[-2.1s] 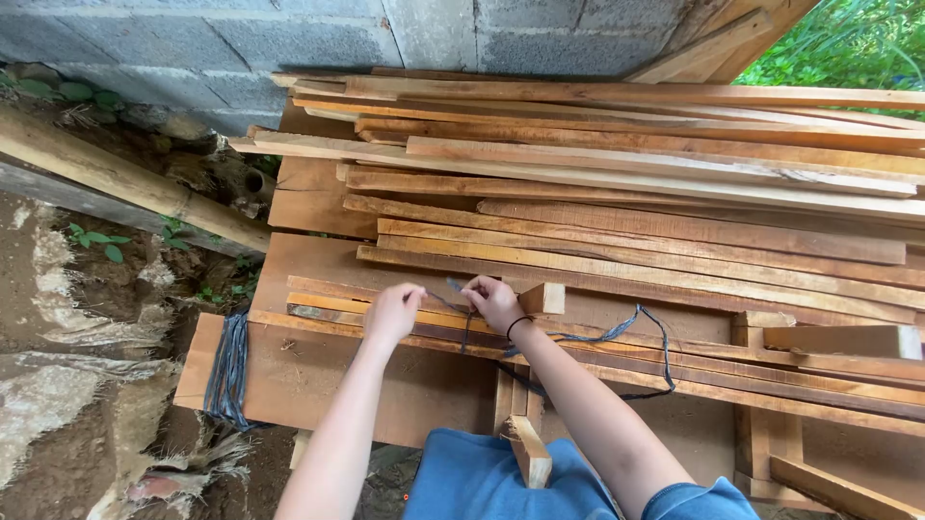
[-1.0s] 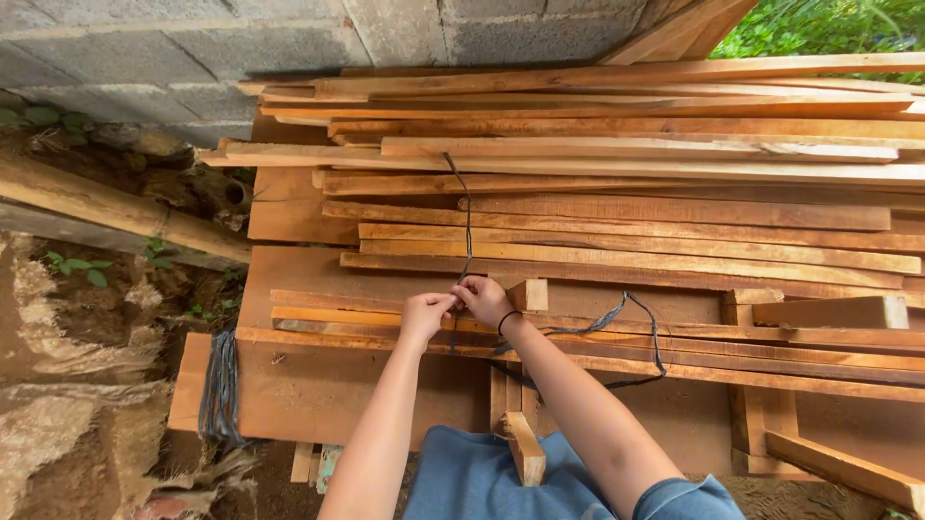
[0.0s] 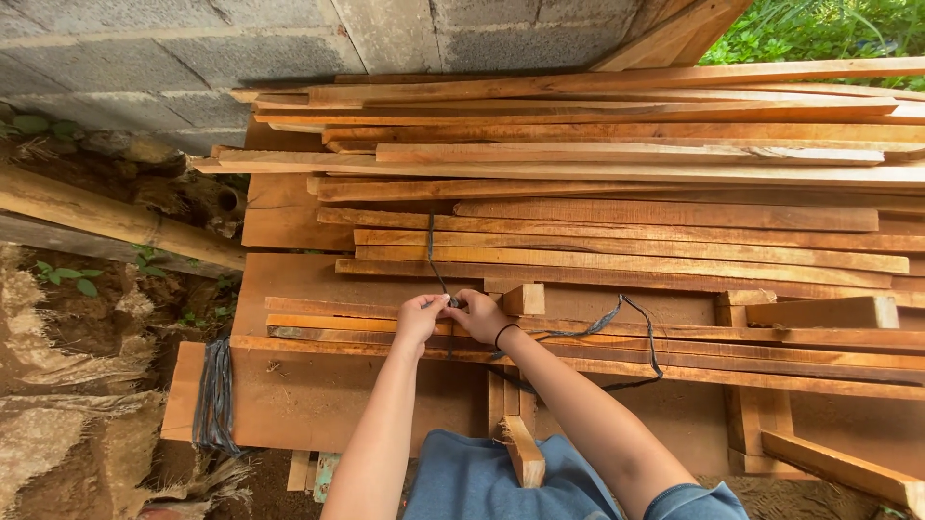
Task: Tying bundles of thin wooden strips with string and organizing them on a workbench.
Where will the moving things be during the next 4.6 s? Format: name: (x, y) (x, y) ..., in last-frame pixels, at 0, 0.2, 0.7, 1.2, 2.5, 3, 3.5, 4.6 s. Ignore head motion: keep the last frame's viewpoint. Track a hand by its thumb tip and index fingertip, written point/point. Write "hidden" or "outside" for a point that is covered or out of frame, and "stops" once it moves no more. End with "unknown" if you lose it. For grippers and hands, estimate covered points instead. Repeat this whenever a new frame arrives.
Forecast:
dark plastic string: (448, 298) (443, 296) (445, 298) (442, 305) (459, 324) stops
long dark plastic string: (633, 303) (633, 303) (633, 303) (633, 303) (633, 303) (637, 306) (642, 341) (821, 437)
left hand: (444, 299)/(443, 299) (445, 298)/(443, 296) (443, 277)/(441, 295) (436, 276)/(435, 291) (409, 327)/(412, 328) (384, 373)/(390, 370) (471, 368)/(476, 361) (748, 449)/(760, 470)
right hand: (449, 311)/(456, 312) (451, 306)/(454, 308) (456, 306)/(461, 310) (461, 311)/(454, 313) (508, 374)/(516, 361) (520, 373)/(524, 364) (559, 375)/(559, 368) (782, 372)/(760, 366)

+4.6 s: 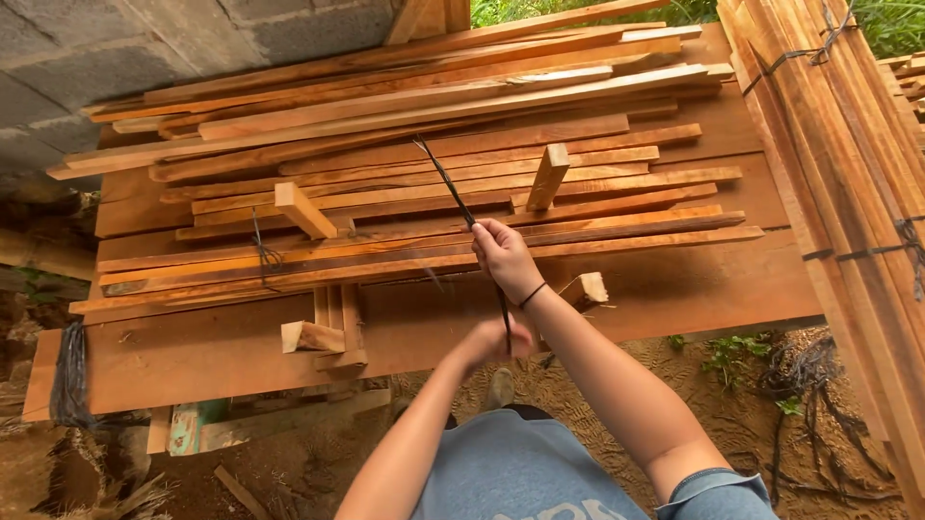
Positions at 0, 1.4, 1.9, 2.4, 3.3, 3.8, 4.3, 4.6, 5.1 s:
long dark plastic string: (487, 260) (495, 216) (488, 214) (493, 220) (483, 180) (475, 186) (470, 177) stops
left hand: (510, 314)/(530, 333) (499, 235)/(491, 247) (496, 187)/(497, 205) (484, 201)/(488, 214) (473, 199)/(480, 212) (479, 219)/(483, 227) (469, 210)/(477, 219) (463, 210)/(471, 217) (487, 216)/(488, 222)
right hand: (480, 227)/(466, 226) (501, 324)/(499, 323) (503, 285)/(497, 297) (506, 227)/(494, 214) (485, 120)/(471, 109) (490, 136)/(482, 133) (469, 231)/(491, 215) (481, 232)/(480, 231) (483, 225)/(480, 231)

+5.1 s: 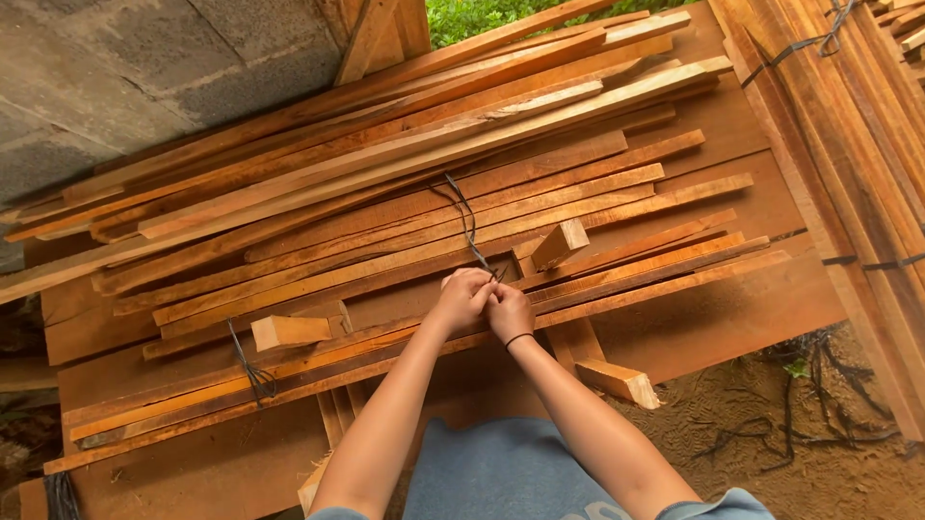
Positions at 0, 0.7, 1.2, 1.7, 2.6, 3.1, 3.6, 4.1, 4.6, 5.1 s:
long dark plastic string: (486, 269) (486, 282) (486, 280) (478, 281) (496, 274) (486, 311) (486, 299) (485, 310) (483, 284) (482, 275)
left hand: (495, 285)/(496, 289) (451, 257)/(449, 257) (492, 280)/(493, 291) (487, 289)/(488, 290) (474, 257)/(492, 273) (472, 270)/(474, 268) (455, 252)/(454, 264) (458, 252)/(468, 259) (456, 251)/(456, 261) (478, 236)/(488, 256)
right hand: (490, 290)/(486, 293) (494, 283)/(488, 299) (497, 282)/(490, 291) (497, 299)/(489, 285) (497, 278)/(491, 288) (493, 330)/(499, 337) (499, 311)/(501, 327) (494, 332)/(497, 342) (494, 285)/(487, 290) (484, 292)/(484, 288)

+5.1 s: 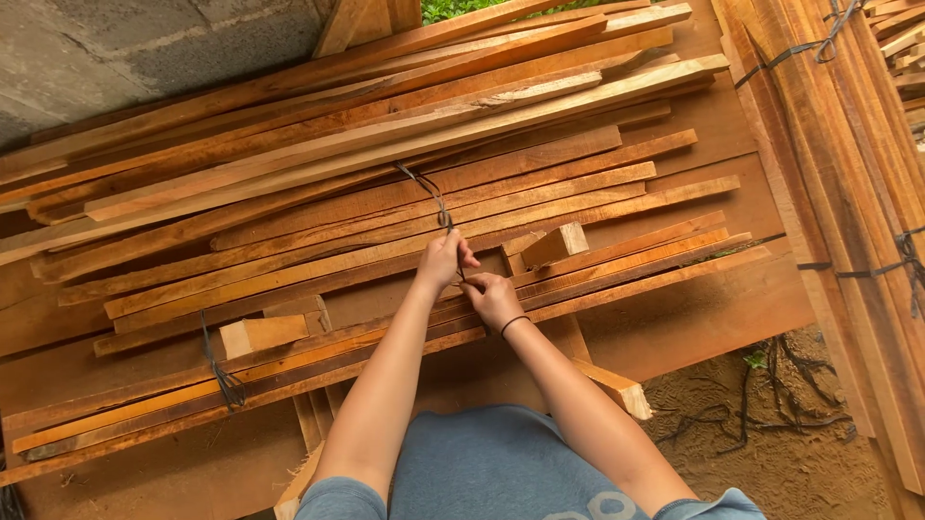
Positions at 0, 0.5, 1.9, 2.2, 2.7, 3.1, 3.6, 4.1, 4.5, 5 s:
left hand: (456, 232)/(467, 252) (455, 291)/(460, 284) (468, 286)/(470, 283) (468, 285)/(469, 282) (466, 283)/(468, 281) (466, 284)/(466, 281) (464, 284)/(465, 283) (464, 284)/(462, 280) (456, 277)/(442, 299) (455, 253)/(473, 270)
right hand: (463, 289)/(463, 284) (470, 285)/(465, 284) (478, 291)/(476, 289) (476, 289)/(476, 281) (470, 286)/(480, 273) (471, 294)/(467, 276) stops

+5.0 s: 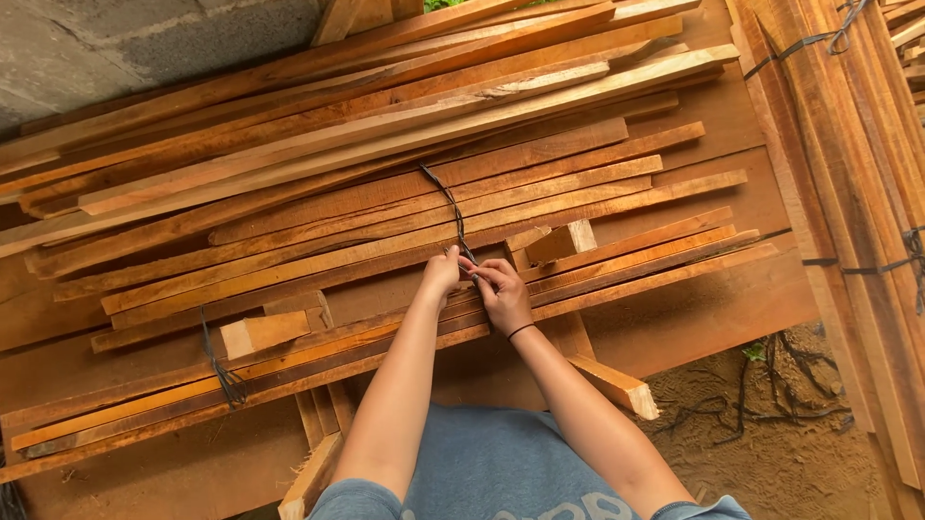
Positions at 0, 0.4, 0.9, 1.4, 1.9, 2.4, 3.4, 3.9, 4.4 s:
bundle of thin wooden strips: (400, 334) (400, 334) (400, 334) (400, 334) (400, 334) (400, 334) (408, 324) (399, 331) (406, 361)
dark plastic string: (227, 380) (227, 380) (227, 380) (227, 380) (227, 380) (227, 380) (227, 380) (214, 378) (210, 435)
long dark plastic string: (470, 266) (472, 275) (476, 281) (478, 280) (472, 284) (474, 289) (480, 277) (476, 290) (487, 312)
left hand: (456, 249)/(475, 265) (463, 240)/(470, 257) (475, 246)/(472, 260) (489, 268)/(483, 267) (464, 255)/(469, 262) (467, 255)/(470, 263) (395, 292)/(390, 297) (394, 299)/(389, 302) (407, 359)/(396, 336)
right hand: (478, 279)/(469, 275) (484, 297)/(474, 295) (483, 311)/(485, 304) (477, 304)/(483, 309) (479, 306)/(480, 312) (474, 323)/(478, 312) (467, 278)/(479, 268) (468, 282)/(481, 276) (481, 339)/(486, 313)

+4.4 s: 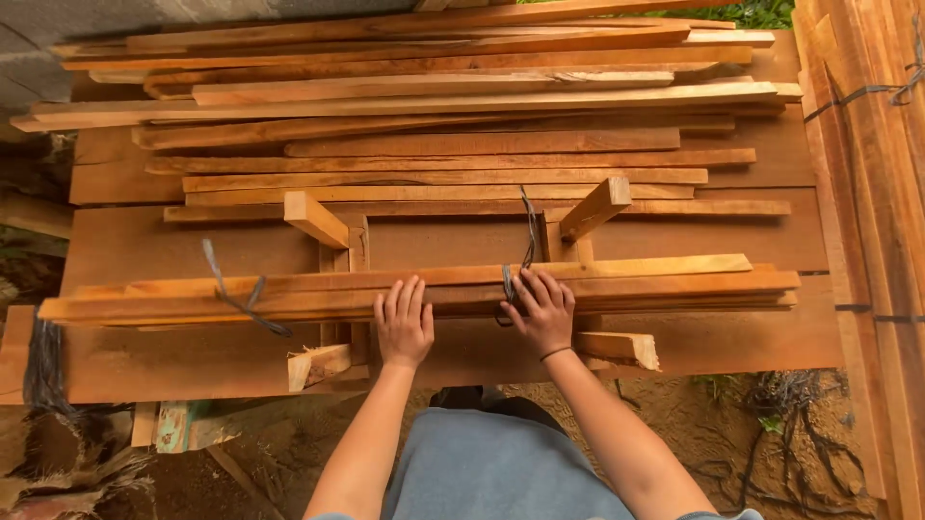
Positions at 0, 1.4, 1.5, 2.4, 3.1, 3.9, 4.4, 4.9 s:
bundle of thin wooden strips: (431, 293) (399, 303) (399, 304) (386, 265) (391, 277) (404, 307) (398, 310) (407, 309)
dark plastic string: (246, 306) (236, 324) (237, 327) (247, 288) (245, 304) (244, 315) (240, 309) (255, 294)
long dark plastic string: (513, 277) (561, 243) (566, 245) (503, 255) (498, 259) (507, 287) (489, 285) (517, 321)
left hand: (429, 305)/(423, 281) (374, 267)/(401, 311) (371, 273)/(402, 320) (379, 250)/(394, 282) (375, 266)/(389, 300) (375, 314)/(391, 327) (370, 292)/(393, 310) (379, 284)/(400, 301)
right hand: (502, 302)/(513, 278) (441, 308)/(453, 300) (443, 318)/(455, 299) (439, 299)/(430, 238) (418, 293)/(444, 260) (446, 328)/(448, 283) (419, 322)/(440, 300) (431, 316)/(445, 301)

